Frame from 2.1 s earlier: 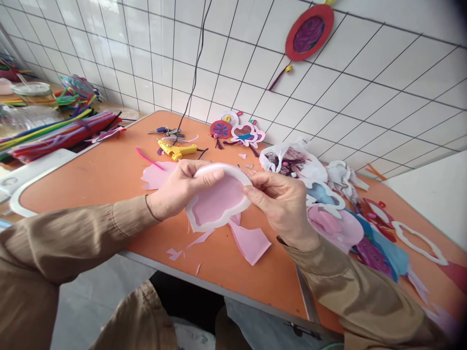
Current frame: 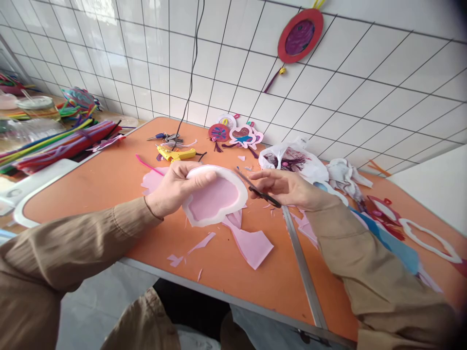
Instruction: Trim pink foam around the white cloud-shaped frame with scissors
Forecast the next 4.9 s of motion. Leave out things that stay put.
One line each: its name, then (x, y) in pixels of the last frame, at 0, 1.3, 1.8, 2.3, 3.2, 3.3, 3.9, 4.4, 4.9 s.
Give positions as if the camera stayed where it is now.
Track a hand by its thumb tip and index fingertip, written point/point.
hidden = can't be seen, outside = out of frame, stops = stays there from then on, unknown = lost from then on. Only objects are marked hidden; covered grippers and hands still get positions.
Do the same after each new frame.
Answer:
black-handled scissors: (258, 192) (259, 194) (260, 193) (260, 192) (267, 191) (261, 194) (258, 200) stops
left hand: (222, 172)/(210, 190) (224, 185)/(229, 183) (225, 184)/(225, 187) (223, 183)/(212, 195) (223, 186)/(220, 190) (226, 192)/(223, 195) (225, 201)/(226, 201) stops
right hand: (265, 197)/(250, 177) (250, 214)/(250, 190) (251, 211)/(251, 188) (249, 207)/(252, 188) (254, 201)/(258, 192) (252, 206)/(257, 198) (254, 207)/(255, 200) (251, 222)/(254, 204) (252, 228)/(257, 210)

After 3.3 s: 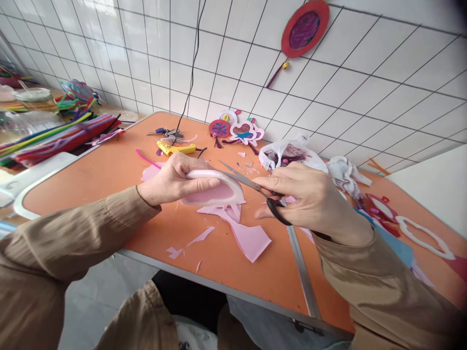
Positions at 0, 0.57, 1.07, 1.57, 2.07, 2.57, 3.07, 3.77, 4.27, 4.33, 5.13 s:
black-handled scissors: (260, 189) (254, 195) (255, 197) (256, 198) (257, 193) (257, 193) (256, 194) (256, 198) (254, 198) (255, 198) (260, 185)
left hand: (225, 185)/(222, 189) (224, 194)/(225, 195) (225, 196)/(223, 195) (223, 196)/(226, 196) (222, 194)/(220, 195) (224, 192)/(217, 197) (226, 194)/(213, 199) (221, 198)/(222, 198) stops
right hand: (250, 200)/(256, 192) (253, 201)/(254, 194) (249, 216)/(253, 199) (250, 221)/(256, 205) (249, 213)/(253, 197) (248, 213)/(250, 191) (249, 211)/(250, 193) (254, 208)/(258, 199) (253, 210)/(256, 200) (254, 208)/(257, 200) (257, 191)/(261, 189)

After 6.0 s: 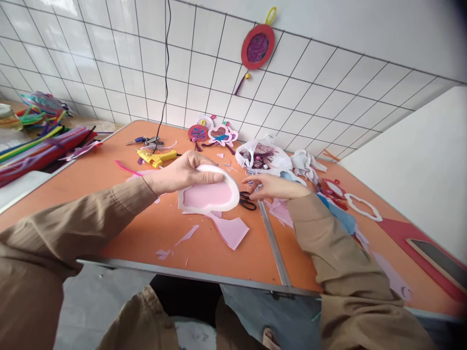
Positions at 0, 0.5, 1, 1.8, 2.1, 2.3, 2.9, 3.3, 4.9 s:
left hand: (231, 182)/(211, 189) (234, 174)/(216, 184) (234, 185)/(221, 182) (229, 173)/(215, 181) (231, 178)/(220, 184) (229, 179)/(211, 188) (233, 187)/(210, 190) (234, 185)/(203, 187) (228, 187)/(205, 191)
right hand: (247, 195)/(241, 187) (228, 178)/(230, 176) (225, 175)/(232, 174) (235, 180)/(240, 183) (234, 182)/(240, 185) (233, 182)/(240, 186) (231, 185)/(239, 187) (232, 185)/(239, 188) (229, 190)/(235, 193)

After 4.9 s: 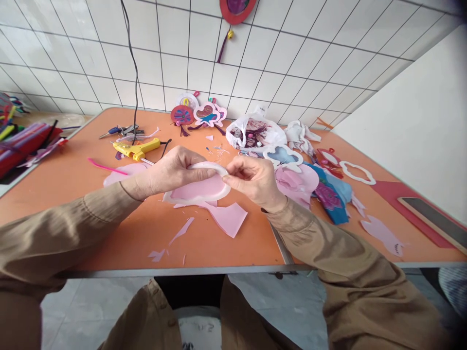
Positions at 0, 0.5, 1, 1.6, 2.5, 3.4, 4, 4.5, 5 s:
white cloud-shaped frame with pink foam: (198, 186) (196, 175) (200, 182) (195, 182) (194, 180) (194, 182) (192, 183) (192, 183) (194, 186)
black-handled scissors: (243, 184) (243, 184) (238, 180) (247, 172) (251, 176) (249, 178) (250, 181) (251, 179) (245, 178)
left hand: (218, 174)/(192, 183) (213, 161)/(191, 171) (217, 169)/(192, 181) (215, 169)/(183, 179) (215, 170)/(183, 180) (213, 178)/(191, 184) (212, 181)/(194, 186) stops
right hand: (220, 177)/(226, 180) (237, 174)/(235, 170) (248, 183)/(229, 177) (248, 192)/(243, 174) (256, 193)/(247, 177) (254, 193)/(244, 179) (260, 192)/(248, 179) (257, 195)/(246, 179) (250, 192)/(240, 179)

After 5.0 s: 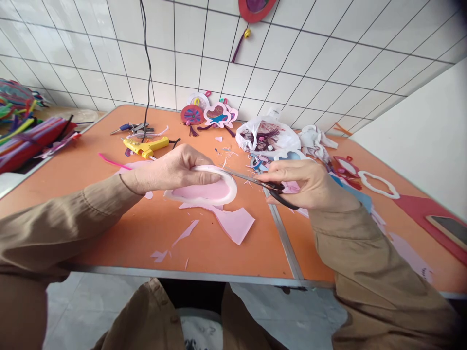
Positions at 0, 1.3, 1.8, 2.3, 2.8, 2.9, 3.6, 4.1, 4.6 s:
left hand: (225, 184)/(200, 186) (226, 181)/(202, 188) (226, 180)/(203, 189) (221, 184)/(204, 191) (221, 186)/(200, 192) (219, 185)/(200, 191) (218, 187)/(207, 195) (220, 189)/(195, 191) (220, 191)/(195, 196)

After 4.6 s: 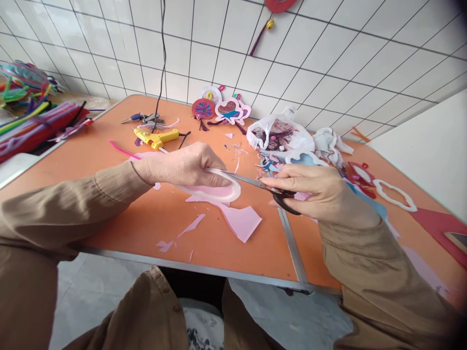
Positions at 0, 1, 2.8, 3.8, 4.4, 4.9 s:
white cloud-shaped frame with pink foam: (209, 187) (205, 175) (221, 158) (216, 166) (215, 168) (213, 170)
black-handled scissors: (265, 186) (258, 178) (261, 186) hidden hidden hidden
left hand: (230, 186)/(205, 188) (231, 166)/(199, 169) unknown
right hand: (274, 188)/(258, 185) (264, 182)/(261, 179) (252, 162)/(258, 165) (239, 171)/(244, 175) (236, 172)/(243, 177) (233, 174)/(241, 181)

